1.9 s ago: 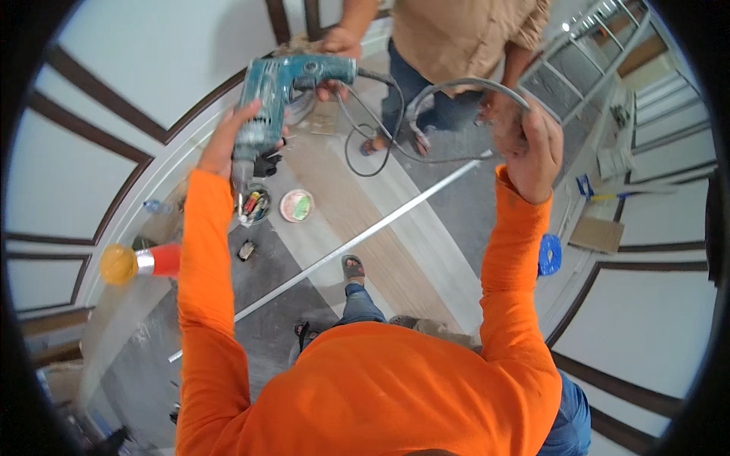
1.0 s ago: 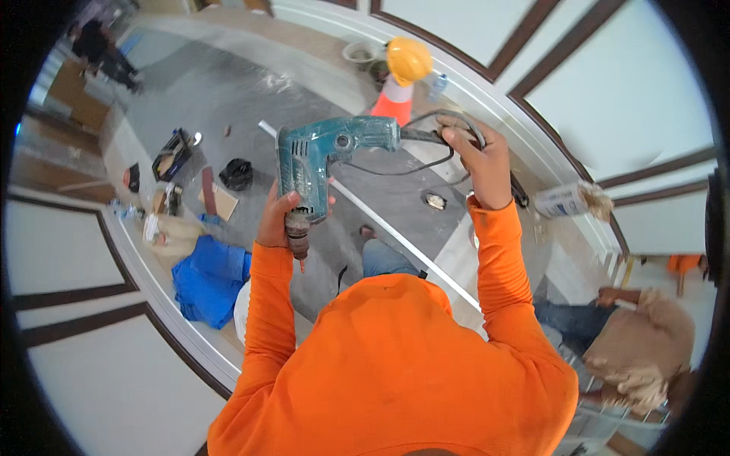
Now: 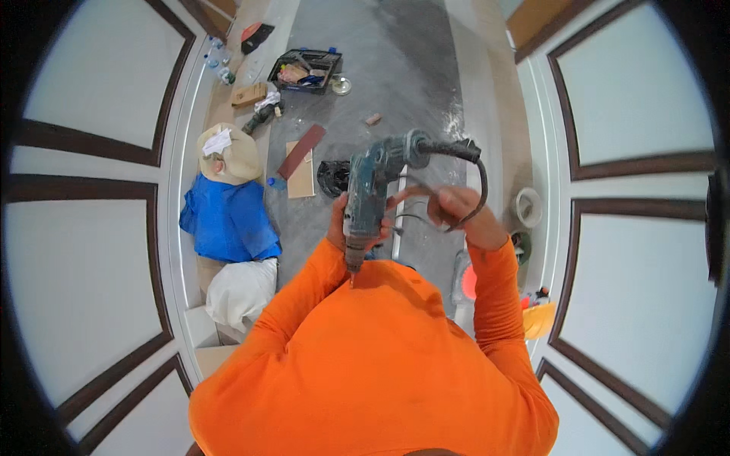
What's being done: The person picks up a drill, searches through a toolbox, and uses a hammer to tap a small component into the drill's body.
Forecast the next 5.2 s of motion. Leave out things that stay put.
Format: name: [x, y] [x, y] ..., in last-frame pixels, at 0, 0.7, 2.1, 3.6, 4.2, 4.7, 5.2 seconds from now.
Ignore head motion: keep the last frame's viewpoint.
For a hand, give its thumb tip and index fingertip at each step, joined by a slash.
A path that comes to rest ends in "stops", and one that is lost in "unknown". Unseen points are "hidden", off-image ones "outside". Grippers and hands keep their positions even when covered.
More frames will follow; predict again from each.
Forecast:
teal corded electric drill: [370, 188] [280, 20] outside outside outside outside outside
left hand: [335, 187]/[388, 178] [262, 28]/[289, 23] outside outside outside outside outside
right hand: [443, 189]/[427, 210] [461, 67]/[460, 75] outside outside outside outside outside

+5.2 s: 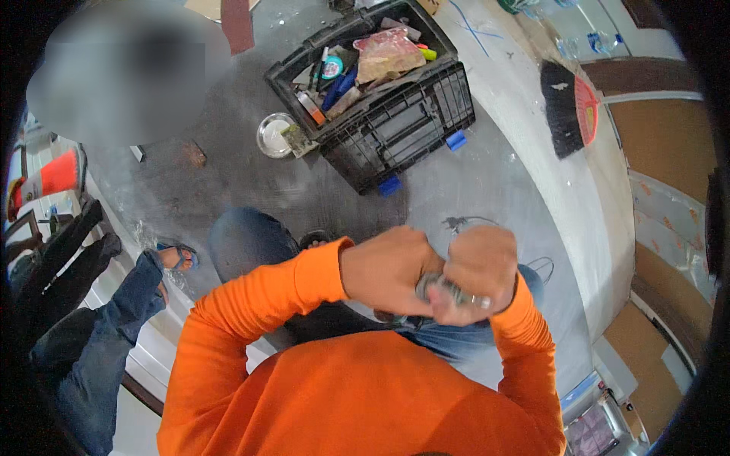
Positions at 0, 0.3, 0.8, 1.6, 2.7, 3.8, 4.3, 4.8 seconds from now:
teal corded electric drill: [405, 299] [382, 301] [383, 248] [358, 275] [363, 250] [392, 257] [385, 247] [389, 268]
worn pink and tan sandpaper: [388, 55] [388, 55] [388, 55] [412, 44] [359, 58] [378, 62] stops
left hand: [435, 305]/[423, 283] [417, 319]/[411, 302] [429, 232]/[418, 223] [406, 286]/[396, 272] [414, 264]/[411, 247] [417, 285]/[415, 260] [418, 268]/[409, 246] [418, 288]/[415, 271]
right hand: [426, 286]/[461, 276] [409, 296]/[444, 286] [423, 195]/[446, 199] [372, 75]/[374, 55] [378, 108]/[373, 88] [365, 170]/[341, 153] [480, 130]/[480, 116] [436, 111]/[436, 86]

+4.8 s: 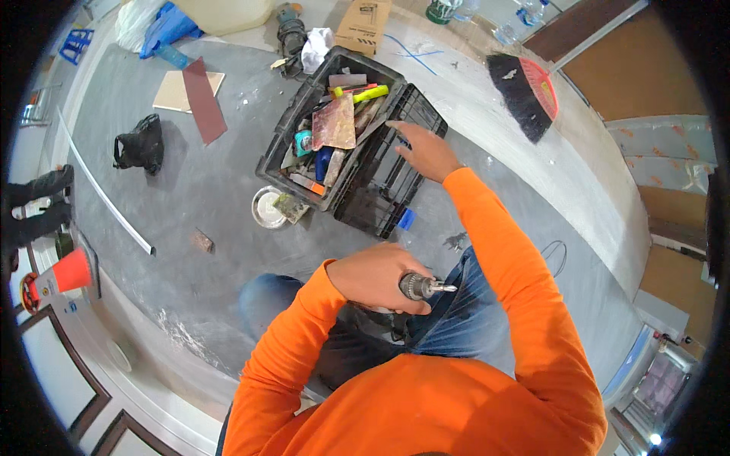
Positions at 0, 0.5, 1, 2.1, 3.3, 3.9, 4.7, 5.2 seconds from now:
teal corded electric drill: [394, 302] [390, 317] [367, 328] [347, 315] [341, 306] [370, 293] [356, 295] [349, 292]
flat steel ruler: [372, 128] [372, 128] [302, 142] [268, 144] stops
neon yellow handled tool: [368, 93] [368, 93] [368, 93] [368, 93] [357, 127] [370, 124] [370, 124] [364, 130]
worn pink and tan sandpaper: [334, 122] [334, 122] [316, 123] [297, 106] stops
red utility knife: hidden hidden hidden hidden [348, 92] [348, 92] [358, 78] [314, 104]
left hand: [424, 312]/[419, 299] [424, 326]/[417, 310] [402, 339]/[392, 321] [393, 314]/[378, 303] [403, 301]/[383, 290] [419, 288]/[408, 276] [419, 295]/[400, 283] [411, 289]/[394, 280]
right hand: [400, 148]/[393, 125] [369, 129]/[366, 106] [302, 158]/[274, 143] [376, 95]/[371, 85] [354, 125]/[356, 120] [369, 107]/[374, 105] [372, 81]/[383, 67] [344, 130]/[343, 110]

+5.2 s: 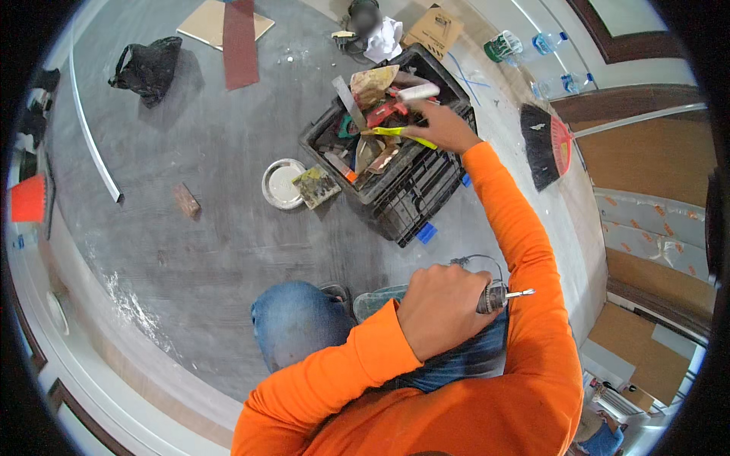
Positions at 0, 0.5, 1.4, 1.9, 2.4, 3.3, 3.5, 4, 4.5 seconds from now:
teal corded electric drill: [422, 303] [423, 300] [422, 290] [431, 289] [424, 291] [404, 273] [382, 286] [376, 271] [340, 268]
screwdriver with red and white handle: hidden hidden hidden hidden hidden [455, 118] [484, 163] [436, 233] [395, 243]
flat steel ruler: [350, 106] [350, 106] [392, 149] [475, 103] [416, 158] stops
neon yellow handled tool: [405, 136] [416, 112] [422, 107] stops
left hand: [499, 305]/[476, 295] [499, 301]/[477, 290] [503, 287]/[477, 274] [508, 275]/[483, 267] [505, 278]/[481, 272] [442, 256]/[424, 258] [420, 268]/[406, 267] [403, 258]/[395, 259] [367, 253]/[357, 254]
right hand: [409, 130]/[410, 109] [415, 118]/[418, 99] [393, 127]/[402, 123] [450, 89]/[459, 86] [417, 119]/[415, 114] [461, 134]/[460, 111] [484, 176]/[476, 160] [419, 245]/[414, 238] [386, 258]/[384, 249]

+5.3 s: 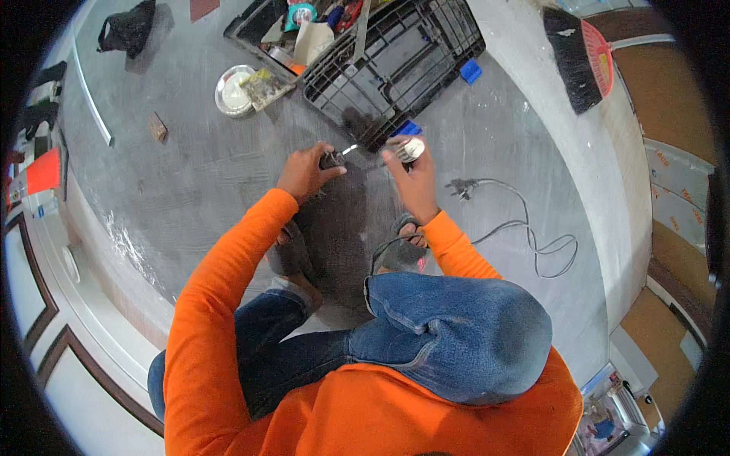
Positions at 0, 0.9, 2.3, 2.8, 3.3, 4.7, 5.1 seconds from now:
teal corded electric drill: [306, 192] [298, 192] [304, 194] [293, 172] [296, 169] [293, 177] [289, 182]
screwdriver with red and white handle: [406, 150] [362, 164] [337, 152] [306, 137] [315, 140] stops
flat steel ruler: [362, 28] [362, 28] [362, 28] [362, 28] [362, 28] outside [322, 7]
curled whitish sandpaper piece: [313, 42] [313, 42] [313, 42] [313, 42] [311, 39] [289, 30] [289, 30]
left hand: [344, 169]/[330, 152] [310, 179]/[310, 159] [333, 176]/[332, 160] [312, 161]/[311, 122] [320, 160]/[325, 127] [325, 161]/[335, 126] [325, 165]/[333, 132]
right hand: [385, 155]/[393, 148] [346, 174]/[363, 154] [331, 164]/[324, 129] [313, 154]/[296, 121] [325, 29]/[310, 18] outside [363, 3]/outside

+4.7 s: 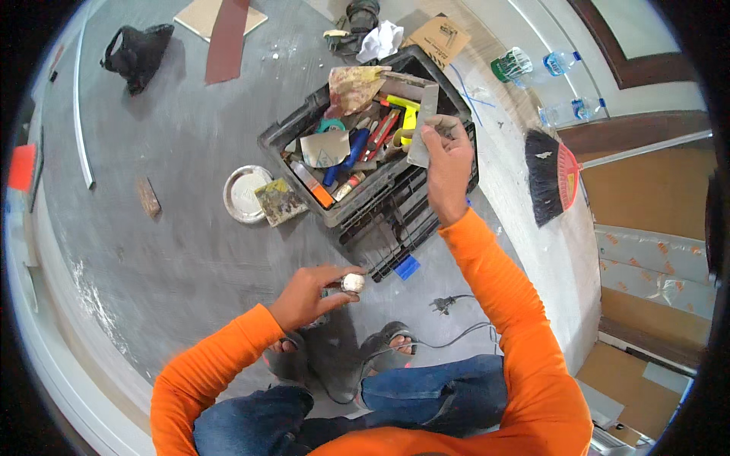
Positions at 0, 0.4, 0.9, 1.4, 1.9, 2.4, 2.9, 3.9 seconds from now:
teal corded electric drill: [323, 310] [318, 313] [321, 314] [331, 313] [334, 317] [321, 325] [317, 310] [290, 333]
flat steel ruler: [423, 125] [362, 136] [355, 139] stops
left hand: [355, 301]/[365, 270] [352, 302]/[361, 274] [351, 303]/[362, 276] [356, 303]/[366, 276] [367, 307]/[374, 283] [367, 301]/[375, 266] [346, 298]/[349, 278] [261, 356]/[267, 328]
right hand: [423, 125]/[426, 118] [399, 140]/[410, 127] [365, 155]/[373, 147] [384, 148]/[387, 151] [344, 311]/[330, 281] [334, 361]/[309, 300] [365, 304]/[354, 281] [414, 322]/[403, 302]

